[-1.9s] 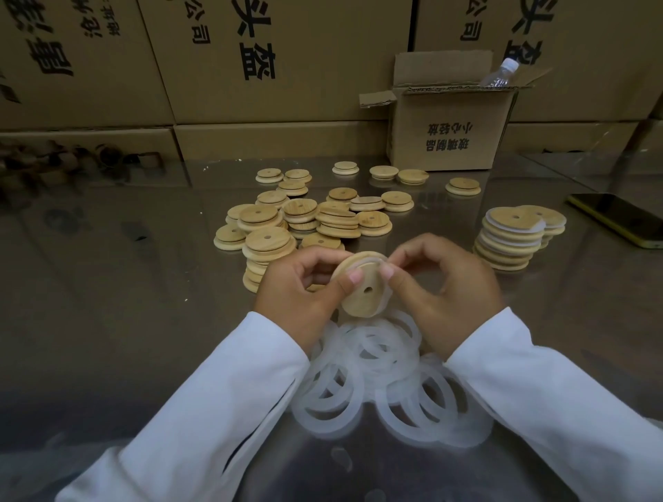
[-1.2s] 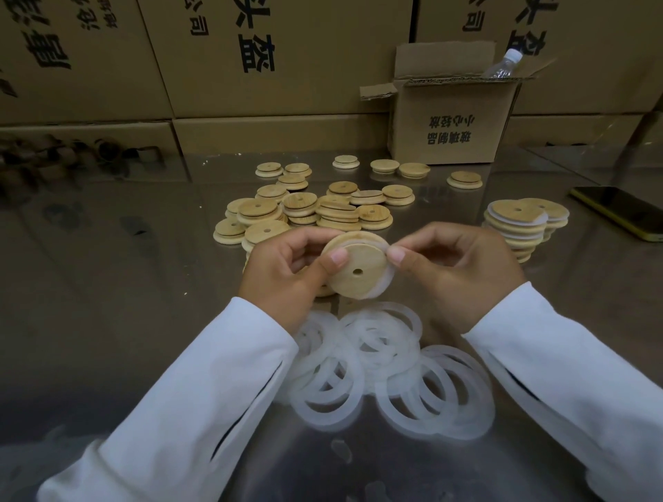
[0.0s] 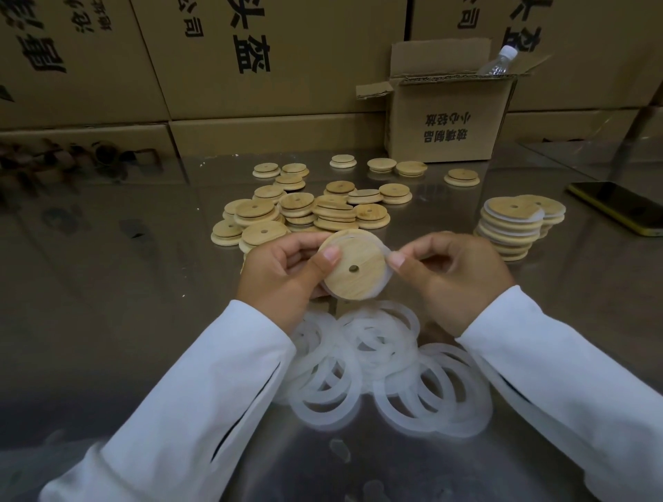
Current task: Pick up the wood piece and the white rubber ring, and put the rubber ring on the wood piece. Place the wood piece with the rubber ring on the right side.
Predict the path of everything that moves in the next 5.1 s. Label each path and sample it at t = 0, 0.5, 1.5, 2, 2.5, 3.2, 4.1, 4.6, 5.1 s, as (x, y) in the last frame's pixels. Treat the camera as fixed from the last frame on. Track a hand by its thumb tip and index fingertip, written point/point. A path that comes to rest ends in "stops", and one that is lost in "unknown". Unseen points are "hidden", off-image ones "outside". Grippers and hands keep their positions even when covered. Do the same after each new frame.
round wooden lid with hole: (353, 266) (347, 263) (346, 282) (342, 286) (344, 283) (496, 256) (502, 236) stops
white rubber ring: (356, 267) (349, 264) (346, 283) (343, 286) (344, 286) (499, 258) (503, 238) stops
white rubber ring: hidden hidden hidden hidden hidden hidden hidden (373, 325) (380, 262)
left hand: (336, 250)/(343, 239) (334, 250)/(339, 240) (349, 259)/(354, 244) (347, 264)/(349, 248) (343, 260)/(347, 248) (328, 251)/(330, 234) (342, 266)/(346, 250) (345, 283)/(331, 240) (344, 268)/(343, 250)
right hand: (381, 252)/(390, 262) (378, 262)/(382, 268) (378, 255)/(379, 263) (373, 270)/(374, 273) (376, 266)/(373, 263) (494, 250)/(507, 258) (482, 242)/(484, 240) (371, 303)/(373, 306) (398, 247)/(398, 245)

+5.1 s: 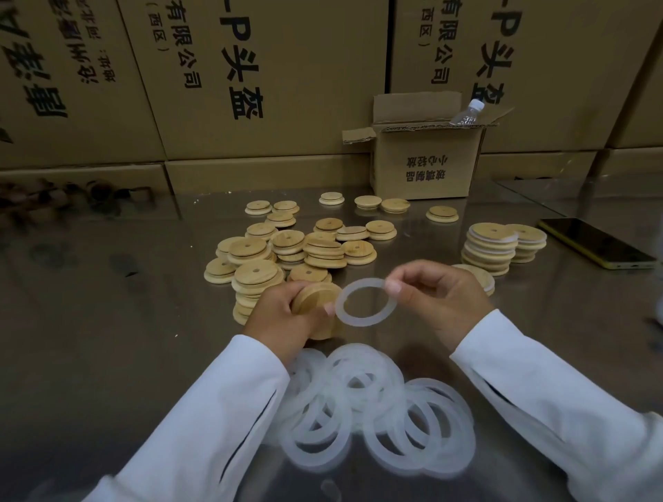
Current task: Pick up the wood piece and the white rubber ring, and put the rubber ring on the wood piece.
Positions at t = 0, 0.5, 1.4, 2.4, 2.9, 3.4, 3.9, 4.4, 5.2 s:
darker round wooden lid with hole: (317, 308) (361, 325) (360, 311) (351, 310) (349, 302) (353, 298) (353, 315) (353, 302) (358, 322)
white rubber ring: (366, 301) (366, 317) (363, 306) (354, 305) (353, 299) (354, 293) (353, 315) (355, 302) (362, 322)
left hand: (333, 306)/(332, 288) (353, 297)/(371, 306) (345, 295)/(367, 281) (336, 292)/(352, 276) (332, 284)/(348, 268) (336, 285)/(344, 268) (349, 298)/(355, 285) (342, 290)/(347, 276) (357, 300)/(360, 279)
right hand: (382, 287)/(382, 285) (375, 289)/(375, 291) (381, 280)/(385, 286) (375, 284)/(376, 287) (374, 283)/(377, 286) (377, 287)/(382, 289) (372, 294)/(374, 299) (377, 282)/(378, 285) (373, 292)/(378, 302)

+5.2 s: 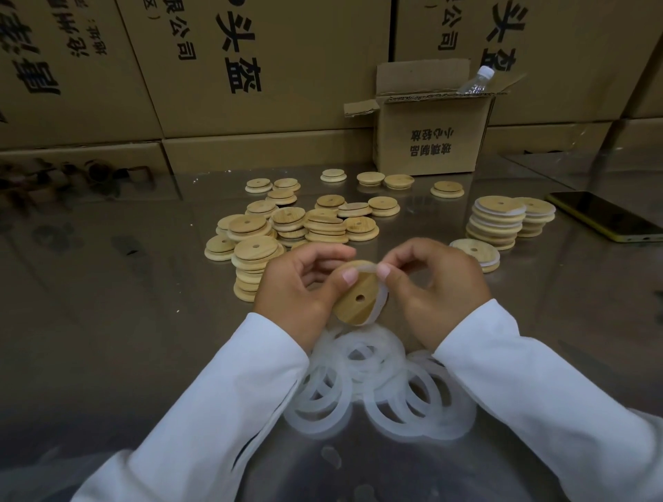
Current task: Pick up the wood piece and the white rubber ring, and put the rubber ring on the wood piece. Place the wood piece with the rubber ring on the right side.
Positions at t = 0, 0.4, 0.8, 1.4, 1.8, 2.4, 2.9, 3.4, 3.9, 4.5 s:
darker round wooden lid with hole: (358, 294) (348, 292) (348, 289) (351, 294) (346, 294) (367, 283) (353, 279) (363, 301) (350, 299) (449, 236)
white rubber ring: (363, 294) (355, 290) (350, 287) (355, 293) (352, 293) (366, 284) (352, 280) (362, 300) (351, 298) (446, 239)
left hand: (358, 272)/(360, 250) (351, 264)/(356, 237) (342, 259)/(339, 239) (360, 273)/(365, 256) (356, 276)/(359, 258) (353, 271)/(358, 258) (340, 264)/(341, 252) (360, 279)/(362, 264) (350, 273)/(352, 258) (340, 263)/(336, 248)
right hand: (375, 264)/(379, 273) (376, 258)/(377, 264) (369, 265)/(371, 266) (366, 266)/(371, 270) (367, 267)/(370, 270) (381, 254)/(386, 264) (370, 264)/(372, 269) (372, 263)/(375, 271) (369, 270)/(370, 275) (462, 232)/(455, 239)

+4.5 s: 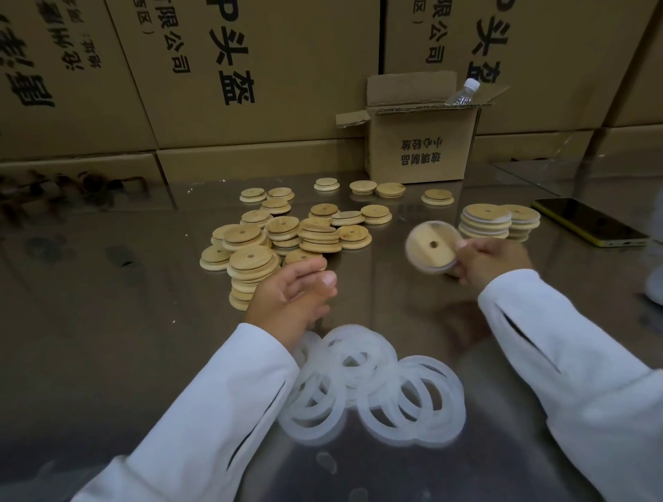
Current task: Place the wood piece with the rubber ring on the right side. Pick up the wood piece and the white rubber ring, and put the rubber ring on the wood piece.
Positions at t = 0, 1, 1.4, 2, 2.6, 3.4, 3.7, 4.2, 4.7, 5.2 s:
darker round wooden lid with hole: (433, 247) (444, 255) stops
white rubber ring: (433, 248) (456, 255) stops
round wooden lid with hole: (252, 260) (252, 260) (248, 259) (260, 250) (349, 288) (307, 276) (312, 285) (345, 297) (349, 293) (343, 281)
white rubber ring: hidden hidden hidden hidden hidden (349, 348) (349, 327) (355, 299) (352, 289) (346, 278)
left hand: (333, 272)/(329, 257) (272, 262)/(273, 250) (255, 255)/(235, 231) (279, 259)/(250, 228) (338, 252)/(342, 258) (276, 250)/(298, 266) (311, 266)/(317, 273) (344, 284)/(350, 277) (338, 274)/(354, 266) (328, 262)/(342, 251)
right hand: (451, 240)/(444, 247) (487, 243)/(497, 249) (435, 238)/(453, 227) (396, 246)/(400, 243) (353, 274)/(351, 262) (334, 344)/(338, 343) (350, 300)/(352, 301) (365, 273)/(368, 274) (365, 272)/(366, 273) (366, 267)/(369, 270)

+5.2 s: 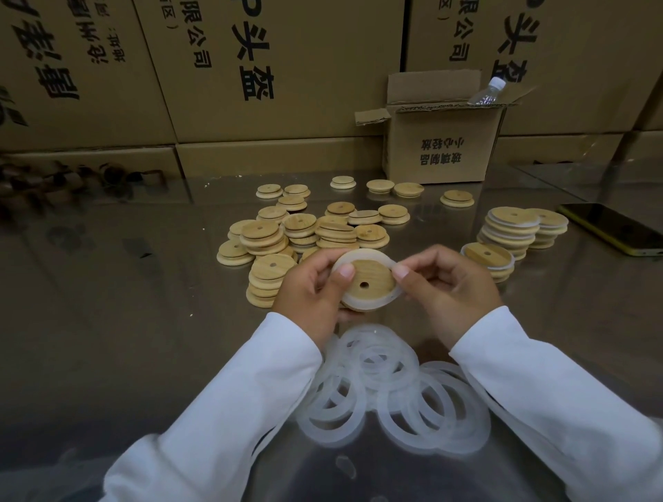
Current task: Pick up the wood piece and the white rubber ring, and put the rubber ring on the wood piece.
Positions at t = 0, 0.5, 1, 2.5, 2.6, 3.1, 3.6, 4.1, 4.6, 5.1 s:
round wooden lid with hole: (366, 282) (365, 273) (362, 300) (370, 296) (371, 291) (362, 283) (372, 290) (369, 286) (367, 300) (369, 291)
white rubber ring: (368, 278) (366, 271) (362, 298) (373, 296) (374, 292) (362, 283) (375, 291) (370, 287) (370, 301) (372, 292)
left hand: (350, 261)/(364, 251) (349, 259)/(362, 249) (366, 281)/(368, 273) (369, 282)/(372, 267) (371, 277)/(372, 261) (358, 273)/(355, 263) (365, 276)/(364, 266) (360, 273)/(356, 268) (363, 287)/(369, 274) (360, 277)/(369, 267)
right hand: (389, 268)/(393, 271) (389, 267)/(394, 261) (381, 283)/(384, 285) (389, 270)/(392, 276) (394, 266)/(395, 271) (381, 279)/(387, 278) (393, 265)/(399, 275) (390, 272)/(396, 276) (387, 273)/(388, 281) (390, 264)/(392, 267)

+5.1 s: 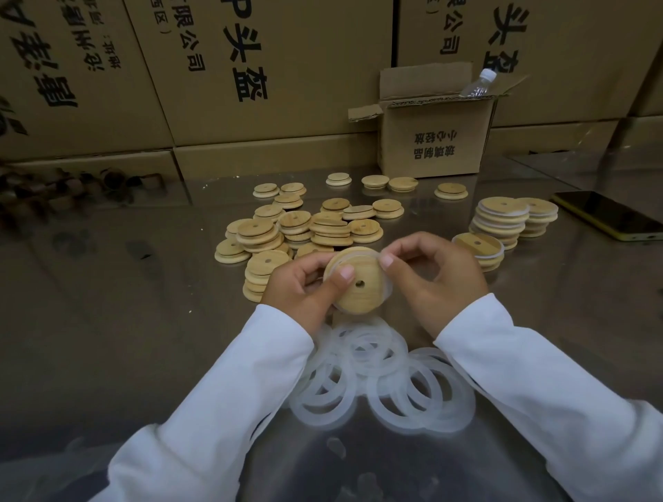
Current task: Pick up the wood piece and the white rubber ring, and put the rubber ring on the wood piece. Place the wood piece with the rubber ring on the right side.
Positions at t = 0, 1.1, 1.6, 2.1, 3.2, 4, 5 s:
round wooden lid with hole: (357, 282) (354, 273) (353, 271) (355, 275) (436, 232) (477, 236) (477, 236)
white rubber ring: (360, 283) (355, 273) (355, 272) (358, 276) (435, 233) (477, 237) (477, 237)
round wooden lid with hole: (267, 264) (267, 264) (267, 264) (267, 264) hidden (276, 267) (329, 267)
left hand: (349, 269)/(357, 258) (340, 261)/(350, 254) (339, 258)/(348, 253) (341, 262)/(349, 255) (322, 248)/(316, 233) (289, 268)/(271, 244) (321, 255)/(327, 255)
right hand: (377, 255)/(378, 257) (377, 265)/(382, 261) (378, 268)/(386, 256) (381, 272)/(393, 263) (450, 230)/(449, 232) (503, 209)/(513, 216) (362, 316)/(382, 302)

